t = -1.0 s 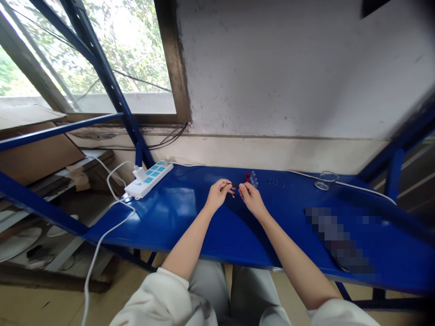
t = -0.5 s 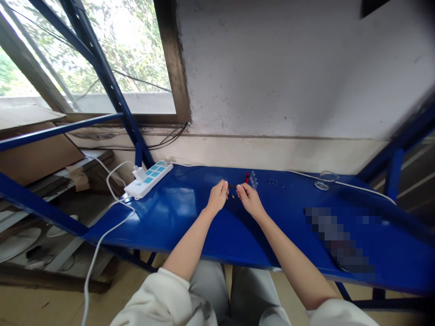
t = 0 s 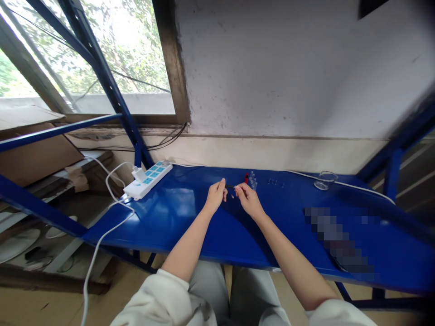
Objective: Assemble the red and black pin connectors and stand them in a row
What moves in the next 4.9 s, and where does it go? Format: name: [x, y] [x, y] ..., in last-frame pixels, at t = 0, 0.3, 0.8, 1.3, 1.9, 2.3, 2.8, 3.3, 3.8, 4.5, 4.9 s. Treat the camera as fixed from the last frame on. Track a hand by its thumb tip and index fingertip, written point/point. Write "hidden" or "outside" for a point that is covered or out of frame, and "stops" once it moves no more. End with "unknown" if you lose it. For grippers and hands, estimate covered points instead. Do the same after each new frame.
black pin connector: [228, 187] [228, 186] [224, 183] [227, 185] [241, 189] [242, 191] [243, 190] [221, 182] [223, 183] [228, 185] [228, 188]
clear plastic sleeve: [234, 187] [233, 186] [235, 185] [249, 192] [254, 191] [254, 192] [255, 191] [235, 177] [232, 187] stops
left hand: [224, 180]/[226, 194] [224, 179]/[225, 193] [228, 182]/[230, 182] [234, 185]/[233, 185] [246, 190]/[243, 192] [246, 193]/[243, 188] [241, 191]/[244, 189] [218, 183]/[218, 182] [219, 184]/[220, 183] [227, 188]/[232, 181] [228, 189]/[229, 187]
right hand: [238, 188]/[236, 193] [238, 188]/[235, 189] [238, 189]/[236, 186] [249, 194]/[248, 193] [254, 195]/[254, 196] [254, 195]/[255, 196] [255, 197]/[255, 198] [238, 185]/[239, 185] [234, 192]/[235, 194] stops

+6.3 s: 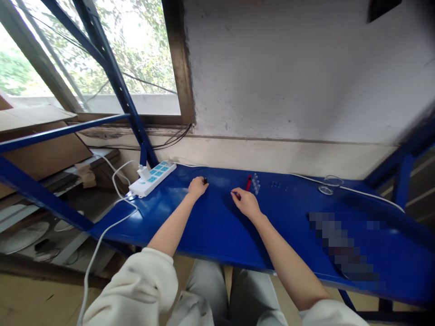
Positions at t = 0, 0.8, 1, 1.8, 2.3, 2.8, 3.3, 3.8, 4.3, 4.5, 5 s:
red pin connector: [248, 187] [248, 187] [248, 187] [238, 186] [237, 187] [238, 190] [239, 190] [245, 192] [244, 195] [240, 191] [212, 182]
clear plastic sleeve: hidden [257, 191] [257, 191] [256, 192] [254, 193] [244, 193] [244, 193] hidden hidden hidden hidden
left hand: [208, 184]/[206, 184] [219, 185]/[211, 173] [247, 195]/[247, 180] [236, 188]/[234, 187] [232, 189]/[231, 188] [232, 189]/[232, 189] [233, 190]/[236, 187] [239, 197]/[246, 188] [239, 194]/[240, 194] [235, 188]/[236, 188] [211, 176]/[212, 178]
right hand: [234, 194]/[231, 193] [269, 192]/[269, 190] [259, 195]/[262, 193] [256, 194]/[259, 193] [254, 194]/[255, 196] [245, 198]/[247, 200] [247, 198]/[248, 200] [248, 195]/[249, 198] [245, 195]/[245, 197] [244, 194]/[243, 193] [244, 193]/[243, 189]

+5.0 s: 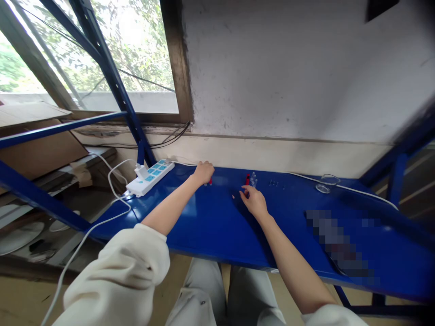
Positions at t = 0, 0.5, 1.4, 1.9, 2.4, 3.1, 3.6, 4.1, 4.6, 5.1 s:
red pin connector: [247, 182] [247, 182] [247, 182] [247, 182] [243, 181] [233, 185] [233, 183] [235, 183] [240, 185] [241, 187]
left hand: [209, 175]/[211, 177] [209, 177]/[211, 177] [216, 175]/[217, 172] [243, 188]/[250, 177] [240, 182]/[242, 181] [231, 186]/[229, 186] [231, 185]/[228, 185] [232, 185]/[231, 182] [237, 188]/[236, 184] [239, 188]/[238, 187]
right hand: [242, 191]/[241, 188] [243, 192]/[241, 188] [249, 193]/[249, 189] [252, 194]/[253, 189] [249, 193]/[251, 187] [247, 192]/[250, 187] [251, 185]/[249, 184] [250, 184]/[249, 185] [248, 183]/[248, 185] [248, 185]/[245, 185]

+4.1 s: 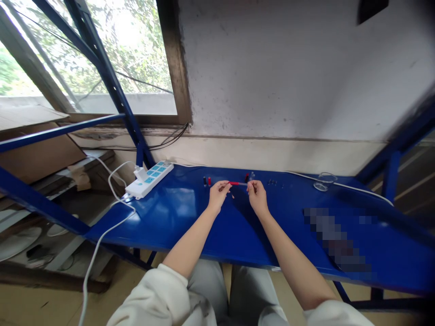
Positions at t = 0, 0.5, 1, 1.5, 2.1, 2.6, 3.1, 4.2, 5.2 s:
red pin connector: [235, 183] [239, 185] [240, 187] [218, 179] [213, 183] [213, 183] hidden [213, 182] [213, 182]
black pin connector: [247, 178] [247, 178] [247, 178] [247, 178] [247, 178] [247, 178] [247, 178] hidden [235, 187]
left hand: [231, 185]/[231, 182] [236, 188]/[235, 184] [239, 188]/[237, 187] [219, 175]/[218, 175] [213, 179]/[214, 179] [213, 179]/[214, 178] [217, 175]/[218, 172] [247, 182]/[249, 179] [235, 188]/[232, 187]
right hand: [250, 184]/[249, 185] [248, 183]/[247, 185] [247, 185]/[244, 185] [245, 187]/[242, 183] [244, 189]/[241, 184] [244, 189]/[241, 184] [247, 189]/[244, 185] [251, 192]/[251, 187] [247, 187]/[249, 182]

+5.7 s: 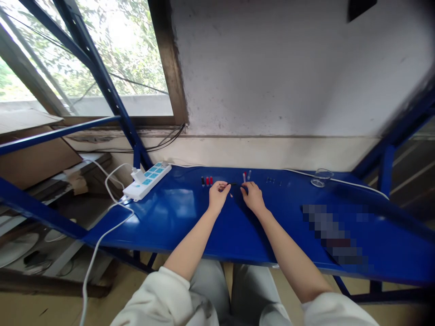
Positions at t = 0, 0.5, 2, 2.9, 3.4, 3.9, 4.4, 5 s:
black pin connector: [232, 185] [231, 182] [219, 178] [215, 180] stops
red pin connector: [245, 175] [245, 175] [245, 175] [245, 175] [245, 175] [245, 175] [238, 179] [230, 184]
left hand: [231, 185]/[228, 185] [229, 184]/[226, 184] [219, 175]/[218, 174] [214, 177]/[214, 177] [215, 178]/[215, 175] [240, 182]/[246, 171] [243, 176]/[245, 174] [229, 184]/[228, 183]
right hand: [243, 187]/[242, 185] [250, 180]/[248, 182] [243, 184]/[242, 183] [243, 186]/[240, 184] [243, 186]/[240, 184] [250, 187]/[248, 185] [251, 188]/[249, 184] [244, 184]/[245, 178]

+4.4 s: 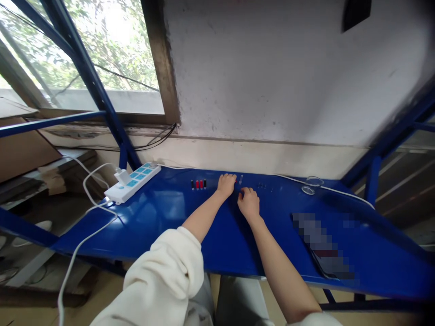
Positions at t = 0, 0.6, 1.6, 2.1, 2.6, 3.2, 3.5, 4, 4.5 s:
red pin connector: [229, 184] [220, 189] [219, 187] [224, 189] [220, 189] [214, 185] [211, 185] stops
clear plastic sleeve: [241, 179] [241, 179] [229, 184] [229, 188] hidden hidden hidden hidden hidden
left hand: [234, 180]/[237, 179] [218, 189]/[218, 188] [216, 188]/[216, 188] [221, 190]/[220, 189] [218, 187]/[218, 183] [204, 185]/[206, 182] [205, 184]/[206, 183] [219, 194]/[221, 197] [222, 198]/[224, 200]
right hand: [242, 194]/[240, 190] [235, 189]/[237, 183] [235, 182]/[235, 184] [230, 184]/[230, 186] [221, 192]/[221, 191] [212, 189]/[213, 189] [211, 189]/[212, 189] [227, 191]/[227, 190] [232, 194]/[229, 194]

